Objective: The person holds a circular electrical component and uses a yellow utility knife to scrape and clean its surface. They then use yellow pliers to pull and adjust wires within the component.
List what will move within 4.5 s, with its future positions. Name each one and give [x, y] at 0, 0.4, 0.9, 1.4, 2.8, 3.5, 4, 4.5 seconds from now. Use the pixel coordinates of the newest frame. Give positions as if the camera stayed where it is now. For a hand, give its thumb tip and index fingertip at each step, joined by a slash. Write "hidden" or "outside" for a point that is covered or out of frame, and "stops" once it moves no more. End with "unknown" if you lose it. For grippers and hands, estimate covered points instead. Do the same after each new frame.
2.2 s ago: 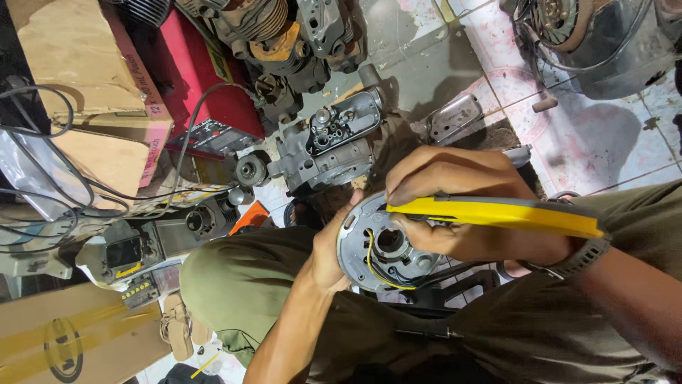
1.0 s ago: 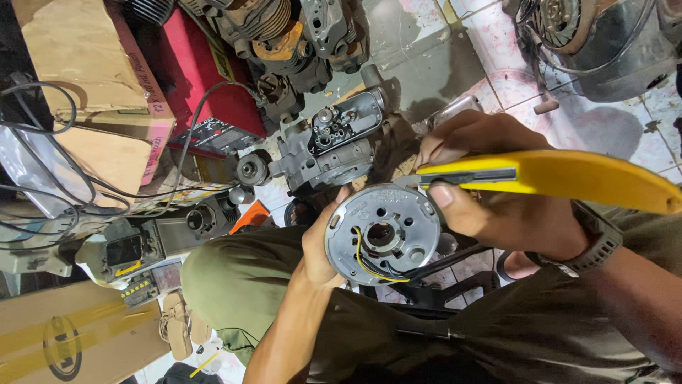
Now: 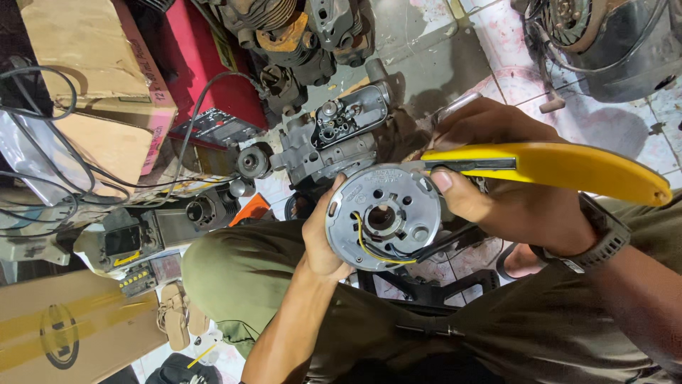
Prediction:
round metal stator plate with wires: [384, 218] [386, 216] [388, 208] [383, 204] [375, 199] [375, 199] [384, 201] [386, 204]
yellow utility knife: [538, 165] [533, 164] [498, 199] [501, 210] [493, 240] [484, 262] [512, 221] [498, 214]
left hand: [340, 183]/[391, 181] [346, 184]/[404, 172] [370, 190]/[397, 160] [368, 182]/[377, 155] [367, 185]/[364, 153] [369, 186]/[365, 157] [371, 196]/[373, 148] [365, 184]/[400, 169]
right hand: [440, 178]/[451, 148] [435, 181]/[445, 147] [402, 228]/[400, 201] [403, 225]/[402, 200] [405, 244]/[403, 215] [398, 250]/[410, 229] [422, 228]/[424, 194] [412, 218]/[416, 195]

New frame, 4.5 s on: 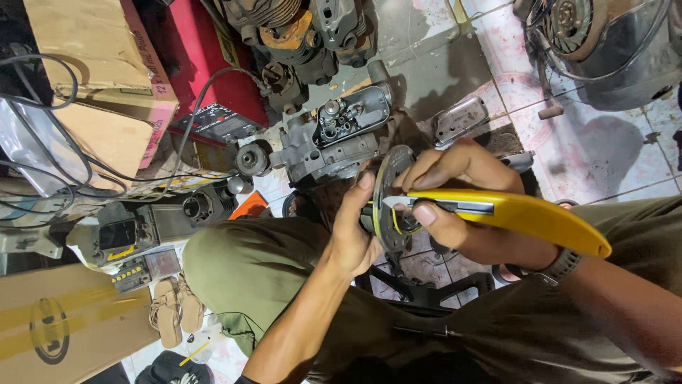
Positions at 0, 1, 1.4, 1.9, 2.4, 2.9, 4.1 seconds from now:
round metal stator plate with wires: [391, 203] [377, 206] [379, 208] [380, 220] [380, 223] [376, 209] [374, 209]
yellow utility knife: [507, 212] [501, 240] [499, 256] [486, 255] [486, 252] [496, 261] [494, 268]
left hand: [371, 182]/[406, 168] [374, 190]/[388, 163] [376, 193]/[389, 164] [376, 189]/[404, 170] [378, 190]/[407, 169] [376, 193]/[389, 168] [375, 194]/[384, 167]
right hand: [422, 215]/[426, 192] [414, 247]/[410, 208] [414, 251]/[429, 225] [408, 257]/[413, 227] [410, 254]/[421, 227] [407, 250]/[424, 229] [407, 253]/[418, 242]

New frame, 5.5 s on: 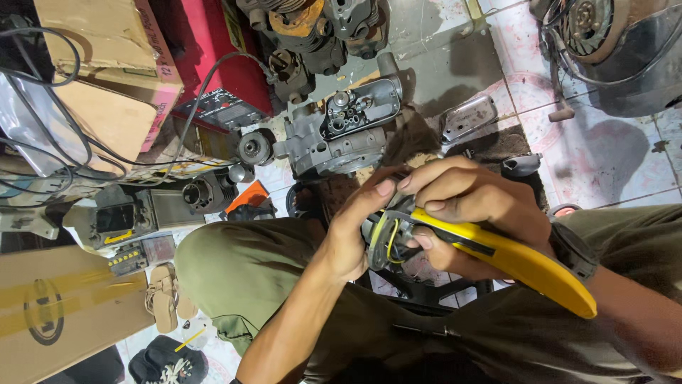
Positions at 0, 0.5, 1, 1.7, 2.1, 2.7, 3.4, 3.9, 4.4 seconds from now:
yellow utility knife: [507, 254] [509, 253] [506, 256] [511, 258] [507, 264] [501, 272] [507, 273] stops
left hand: [390, 189]/[420, 176] [391, 191]/[420, 186] [395, 193]/[425, 194] [394, 192]/[425, 189] [397, 193]/[432, 191] [396, 191]/[419, 195] [399, 193]/[423, 198] [397, 192]/[426, 195] [399, 192]/[430, 192]
right hand: [426, 249]/[441, 224] [422, 245]/[440, 224] [421, 243]/[440, 226] [425, 240]/[448, 228] [422, 248]/[444, 235] [410, 254]/[428, 243] [414, 249]/[432, 243] [420, 255]/[443, 237] [420, 255]/[443, 238]

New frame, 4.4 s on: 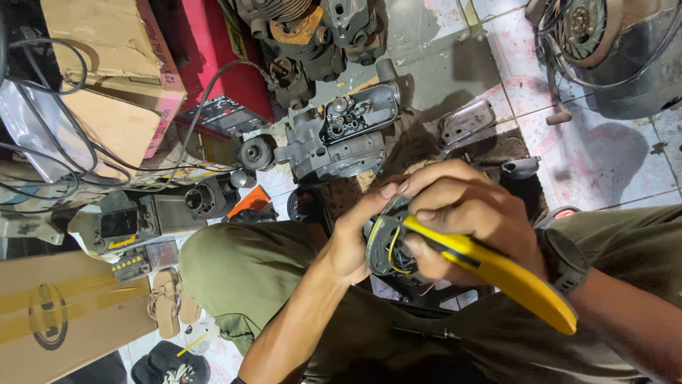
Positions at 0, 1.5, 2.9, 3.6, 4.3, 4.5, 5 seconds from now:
left hand: [392, 193]/[423, 192] [393, 192]/[424, 199] [395, 192]/[425, 199] [395, 197]/[426, 202] [400, 195]/[427, 210] [399, 196]/[428, 209] [399, 196]/[419, 217]

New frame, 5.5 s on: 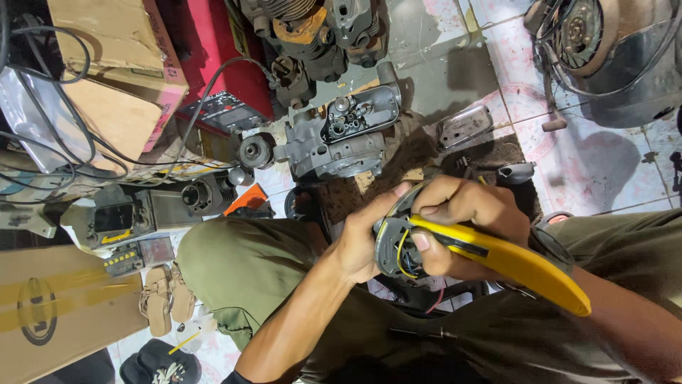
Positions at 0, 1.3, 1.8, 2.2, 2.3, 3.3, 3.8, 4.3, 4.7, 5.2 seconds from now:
yellow utility knife: [505, 256] [506, 256] [498, 266] [504, 267] [503, 264] [499, 277] [495, 276] [500, 272] [500, 274] [497, 278]
left hand: [402, 193]/[431, 218] [409, 196]/[430, 204] [408, 196]/[429, 202] [411, 195]/[431, 202] [411, 195]/[431, 202] [409, 196]/[429, 202] [406, 196]/[428, 204] [414, 193]/[438, 204] [414, 194]/[437, 205] [410, 196]/[433, 206]
right hand: [416, 244]/[445, 228] [420, 237]/[436, 229] [413, 255]/[434, 243] [414, 248]/[437, 240] [416, 248]/[439, 238] [411, 262]/[432, 253] [407, 262]/[425, 249] [412, 251]/[427, 240] [414, 255]/[429, 242] [415, 261]/[427, 251]

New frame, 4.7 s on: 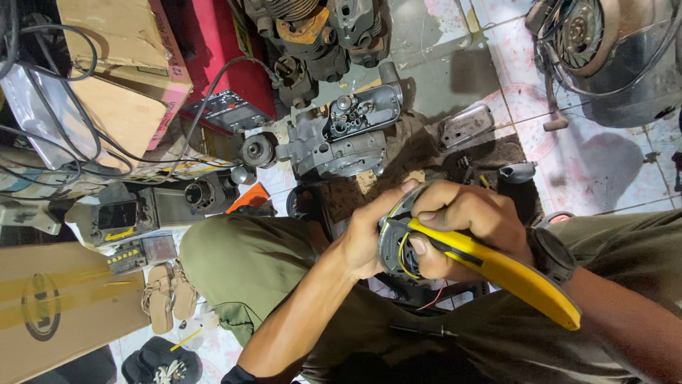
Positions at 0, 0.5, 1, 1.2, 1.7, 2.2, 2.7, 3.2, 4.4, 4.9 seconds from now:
yellow utility knife: [499, 266] [496, 270] [502, 270] [502, 264] [504, 267] [502, 276] [499, 276] [507, 264] [513, 262] [511, 268]
right hand: [414, 248]/[429, 235] [415, 253]/[427, 244] [413, 253]/[436, 242] [417, 245]/[434, 234] [417, 249]/[436, 235] [413, 258]/[433, 251] [414, 258]/[429, 247] [420, 245]/[440, 234] stops

